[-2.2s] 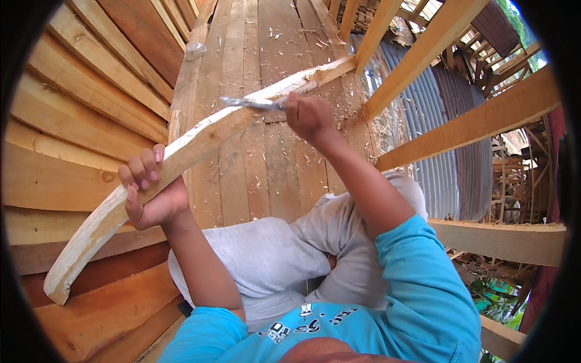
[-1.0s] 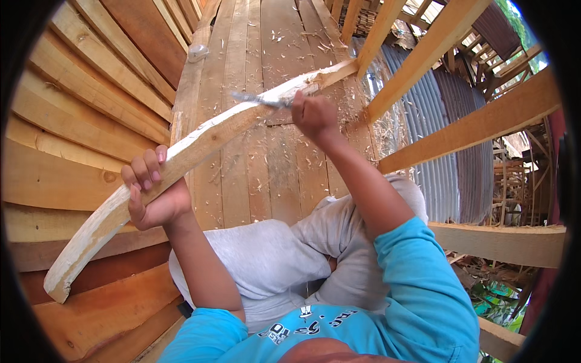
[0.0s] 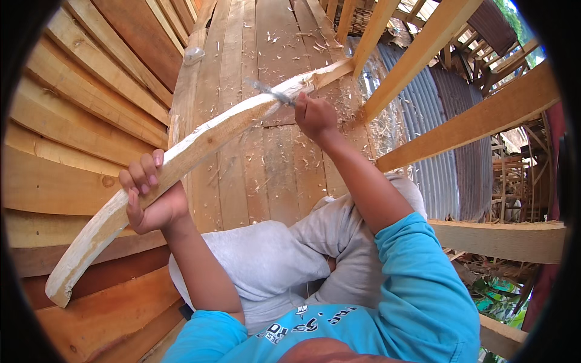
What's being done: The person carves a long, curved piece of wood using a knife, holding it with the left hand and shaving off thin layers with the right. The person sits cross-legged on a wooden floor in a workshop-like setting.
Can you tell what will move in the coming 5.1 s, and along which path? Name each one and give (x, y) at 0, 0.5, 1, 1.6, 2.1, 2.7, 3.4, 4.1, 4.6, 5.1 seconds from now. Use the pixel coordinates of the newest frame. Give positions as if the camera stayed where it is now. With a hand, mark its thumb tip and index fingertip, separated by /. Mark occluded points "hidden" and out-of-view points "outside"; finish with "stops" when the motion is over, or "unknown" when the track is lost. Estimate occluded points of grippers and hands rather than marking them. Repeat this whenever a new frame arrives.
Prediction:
carving knife: (280, 96) (302, 80) (302, 75) (297, 72) (286, 75) (303, 67) (310, 61) (296, 76) (295, 69) (332, 68)
right hand: (316, 81)/(317, 97) (320, 86)/(320, 103) (315, 88)/(316, 104) (301, 78)/(318, 82) (304, 90)/(314, 89) (309, 84)/(320, 85) (318, 80)/(321, 76) (322, 81)/(319, 79) (319, 84)/(319, 82) (316, 79)/(316, 88)

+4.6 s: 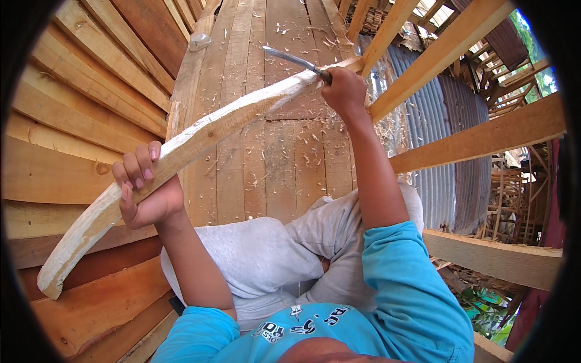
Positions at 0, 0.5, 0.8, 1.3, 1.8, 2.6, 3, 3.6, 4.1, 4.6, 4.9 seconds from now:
carving knife: (303, 64) (341, 65) (325, 70) (332, 57) (329, 73) (291, 83) (306, 76) (290, 86) (276, 85) (336, 68) (307, 61)
right hand: (327, 81)/(327, 79) (324, 76)/(323, 85) (319, 78)/(327, 84) (321, 77)/(321, 87) (321, 77)/(324, 83) (314, 86)/(316, 104) (326, 83)/(324, 101) (326, 80)/(325, 96) (318, 81)/(320, 98) (348, 83)/(351, 98) (322, 76)/(325, 88)

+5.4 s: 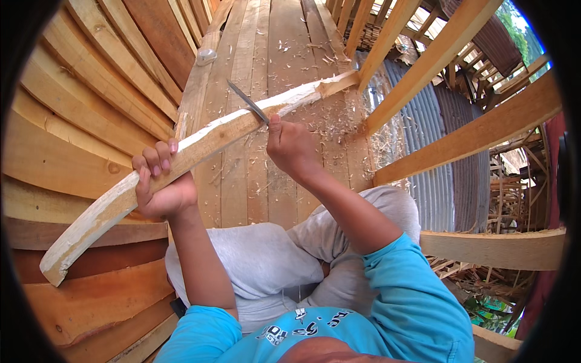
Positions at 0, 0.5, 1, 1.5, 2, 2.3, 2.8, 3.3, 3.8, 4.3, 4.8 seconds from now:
long curved piece of wood: (209, 140) (209, 141) (199, 144) (193, 149) (202, 147) (206, 143) (210, 138) (208, 143) (205, 144) (207, 143) (210, 147)
carving knife: (254, 107) (254, 115) (266, 110) (263, 108) (254, 111) (257, 109) (263, 104) (262, 108) (254, 117) (242, 121) (257, 107)
left hand: (145, 173)/(147, 178) (142, 171)/(144, 175) (149, 162)/(150, 167) (146, 179)/(150, 174) (152, 178)/(152, 178) (153, 176)/(153, 179) (154, 173)/(153, 175) (151, 177)/(151, 176) (148, 175)/(149, 178) (142, 178)/(146, 184) (149, 183)/(149, 185)
right hand: (273, 116)/(277, 140) (282, 117)/(283, 131) (294, 113)/(297, 127) (291, 110)/(293, 133) (282, 114)/(287, 133) (281, 114)/(287, 132) (287, 108)/(291, 128) (280, 108)/(288, 126) (285, 114)/(291, 135) (276, 116)/(284, 140) (287, 106)/(293, 127)

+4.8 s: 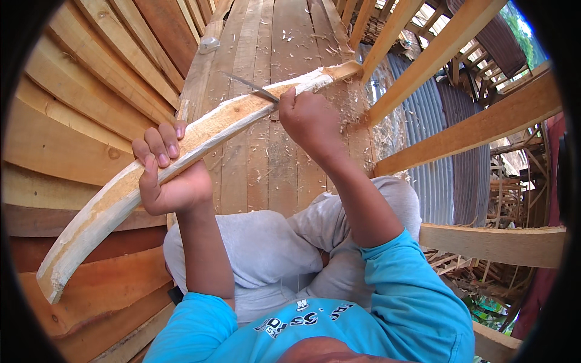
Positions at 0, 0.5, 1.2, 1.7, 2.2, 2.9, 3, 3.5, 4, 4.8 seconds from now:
long curved piece of wood: (213, 127) (214, 126) (216, 125) (217, 125) (221, 124) (210, 127) (204, 131) (207, 129) (199, 134) (202, 133)
carving knife: (261, 92) (250, 100) (250, 100) (249, 99) (267, 97) (313, 87) (247, 111) (274, 97) (240, 115) (258, 105)
left hand: (150, 163)/(150, 166) (135, 164)/(137, 167) stops
right hand: (292, 92)/(297, 113) (282, 98)/(290, 122) (282, 98)/(289, 123) (281, 97)/(288, 122) (287, 95)/(292, 118) (312, 96)/(317, 117) (287, 109)/(296, 130) (301, 98)/(303, 118) (290, 107)/(294, 127) (297, 103)/(302, 121)

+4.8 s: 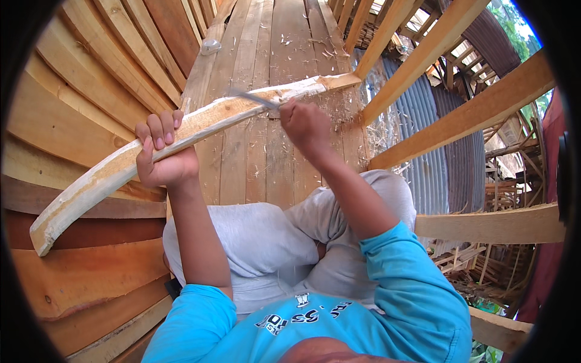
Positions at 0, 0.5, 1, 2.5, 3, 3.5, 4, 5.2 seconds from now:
carving knife: (261, 101) (282, 94) (299, 75) (286, 86) (323, 91) (289, 99) (286, 95) (278, 106)
right hand: (298, 99)/(302, 117) (314, 88)/(317, 100) (318, 83)/(317, 97) (296, 89)/(307, 110) (314, 73)/(324, 101) (297, 104)/(302, 111) (305, 102)/(303, 121) (301, 102)/(299, 120)

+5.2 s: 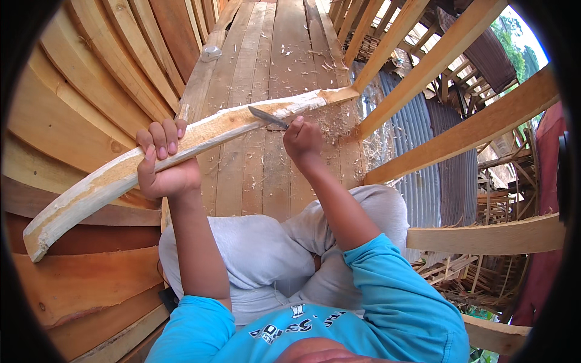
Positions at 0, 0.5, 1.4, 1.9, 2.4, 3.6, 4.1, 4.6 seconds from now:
long curved piece of wood: (213, 129) (218, 127) (215, 129) (215, 130) (217, 127) (181, 143) (200, 138) (204, 134)
carving knife: (273, 120) (297, 110) (276, 122) (287, 100) (303, 101) hidden hidden (527, 279)
left hand: (151, 152)/(151, 155) (150, 152)/(150, 157) (149, 151)/(149, 156) (150, 153)/(149, 157) (154, 146)/(152, 149) (155, 136)/(152, 140) (157, 140)/(156, 146) (148, 151)/(146, 154)
right hand: (296, 116)/(293, 133) (309, 112)/(308, 127) (302, 117)/(299, 133) (309, 106)/(303, 121) (309, 96)/(298, 116) unknown

